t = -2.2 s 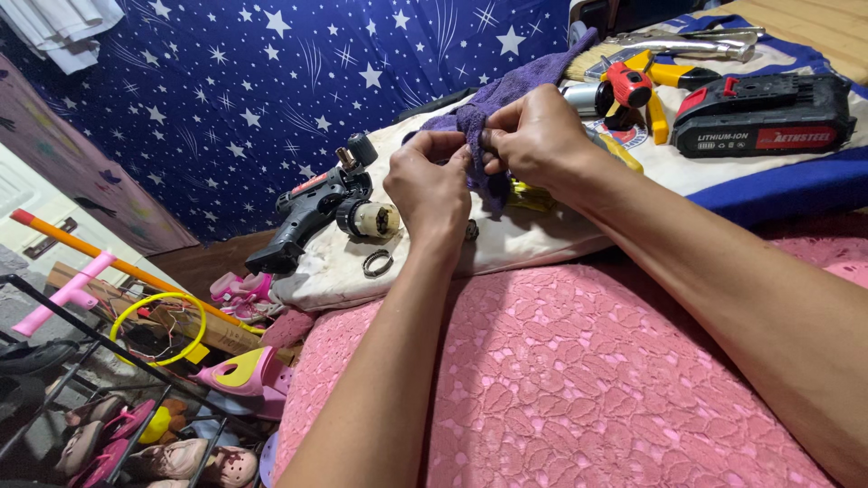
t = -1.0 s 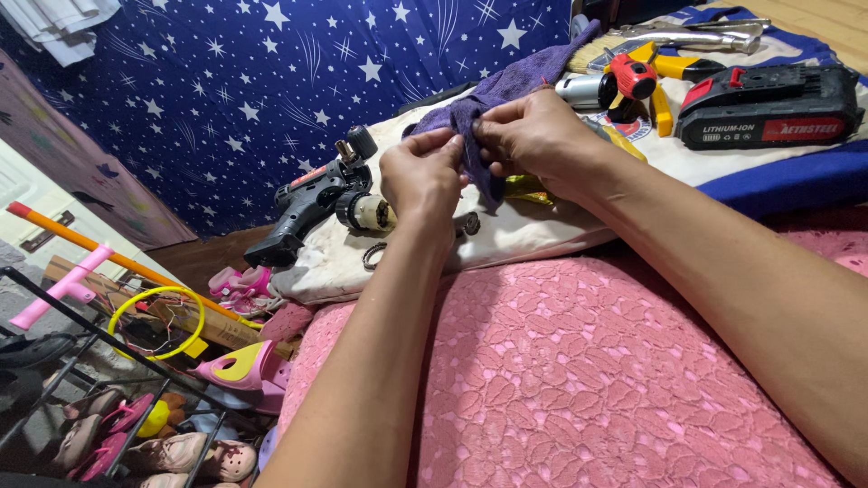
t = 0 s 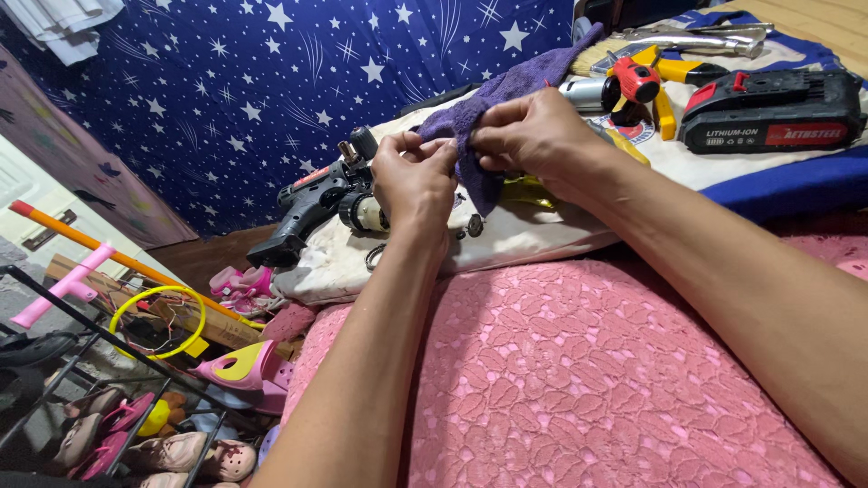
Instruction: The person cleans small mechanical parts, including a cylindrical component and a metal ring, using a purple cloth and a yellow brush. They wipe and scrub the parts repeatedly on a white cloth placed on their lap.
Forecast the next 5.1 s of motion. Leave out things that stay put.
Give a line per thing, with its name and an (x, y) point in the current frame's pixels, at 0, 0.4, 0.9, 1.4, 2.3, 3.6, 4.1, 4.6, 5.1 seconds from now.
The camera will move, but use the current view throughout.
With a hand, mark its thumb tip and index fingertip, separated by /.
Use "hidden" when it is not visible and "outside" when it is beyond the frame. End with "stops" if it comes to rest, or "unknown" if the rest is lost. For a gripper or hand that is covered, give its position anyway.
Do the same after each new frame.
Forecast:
purple cloth: (491, 98) (482, 115) (483, 114) (484, 116) (489, 102) (490, 96) (490, 94) (487, 97) (483, 99)
tiny metal gear: hidden (427, 230) (427, 229) (427, 228) (466, 126) hidden hidden hidden hidden
left hand: (453, 144)/(428, 142) (432, 169)/(422, 163) (443, 232)/(444, 223) (417, 227)/(415, 223) (462, 135)/(458, 124) (467, 140)/(465, 106) (468, 132)/(461, 100) (462, 128)/(459, 118) (464, 137)/(463, 145)
right hand: (474, 136)/(472, 142) (485, 119)/(480, 133) (496, 111)/(485, 118) (495, 116)/(492, 125) (489, 122)/(478, 130) (480, 123)/(482, 125) (478, 118)/(473, 126) (482, 112)/(479, 121) (477, 116)/(480, 130)

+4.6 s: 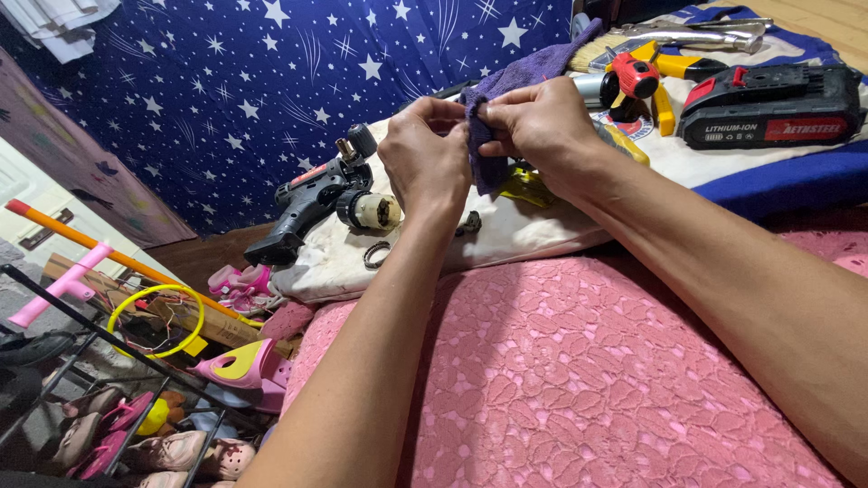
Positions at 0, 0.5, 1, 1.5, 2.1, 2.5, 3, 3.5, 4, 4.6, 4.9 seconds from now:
purple cloth: (488, 92) (483, 95) (477, 99) (480, 127) (471, 103) stops
yellow foil packet: (526, 187) (526, 187) (526, 187) (526, 187) (526, 187) (526, 187) (522, 182) (468, 160) (459, 163) (448, 164) (445, 166)
tiny metal gear: hidden hidden hidden (420, 167) (430, 189) (421, 187) (428, 194) stops
left hand: (462, 124)/(460, 115) (464, 133)/(464, 141) (465, 131)/(468, 147) (413, 173)/(414, 165) (432, 193)/(426, 189) (421, 191)/(414, 184) (425, 201)/(420, 191) stops
right hand: (483, 109)/(479, 117) (478, 112)/(480, 127) (471, 118)/(469, 119) (537, 90)/(522, 92) (512, 122)/(515, 111) (500, 167)/(526, 146) (507, 184)/(529, 162) (465, 167)/(472, 168) (450, 175)/(455, 181) (439, 185)/(449, 192) (439, 181)/(446, 191)

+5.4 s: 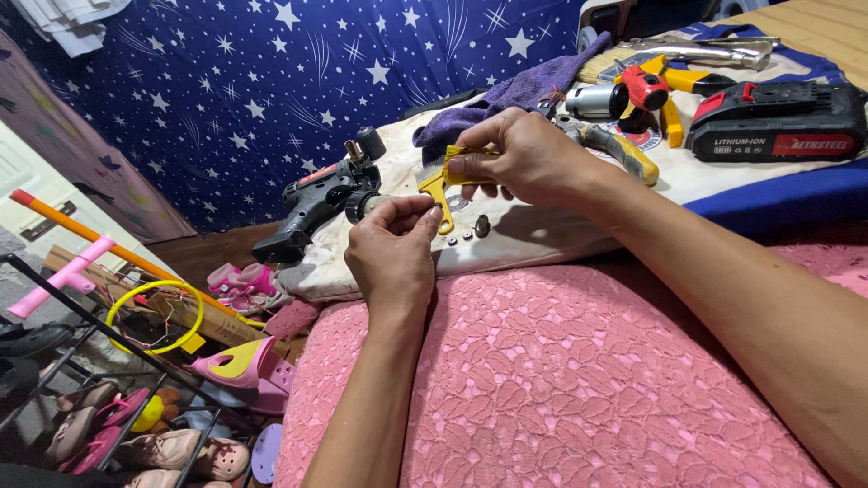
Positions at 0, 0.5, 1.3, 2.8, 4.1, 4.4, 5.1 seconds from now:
yellow foil packet: (461, 164) (461, 173) (459, 167) (457, 169) (485, 185) (488, 207) (488, 207)
left hand: (437, 209)/(426, 201) (439, 204)/(429, 197) (439, 209)/(439, 192) (444, 208)/(442, 189) (440, 206)/(439, 192) (439, 204)/(434, 194) (429, 208)/(425, 189)
right hand: (450, 168)/(456, 183) (450, 171)/(455, 179) (452, 178)/(466, 192) (447, 179)/(470, 198) (470, 182)/(469, 171) (457, 167)/(447, 162) (444, 180)/(427, 175)

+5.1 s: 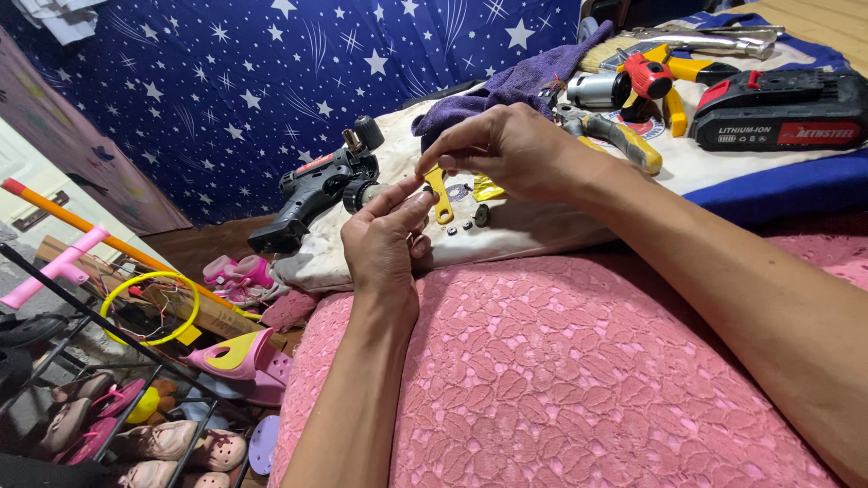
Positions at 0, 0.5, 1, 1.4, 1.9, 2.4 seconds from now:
right hand: (440, 167)/(423, 162) (434, 165)/(423, 177) (439, 173)/(426, 178) (439, 189)/(433, 184) (439, 177)/(445, 183) (440, 176)/(446, 181)

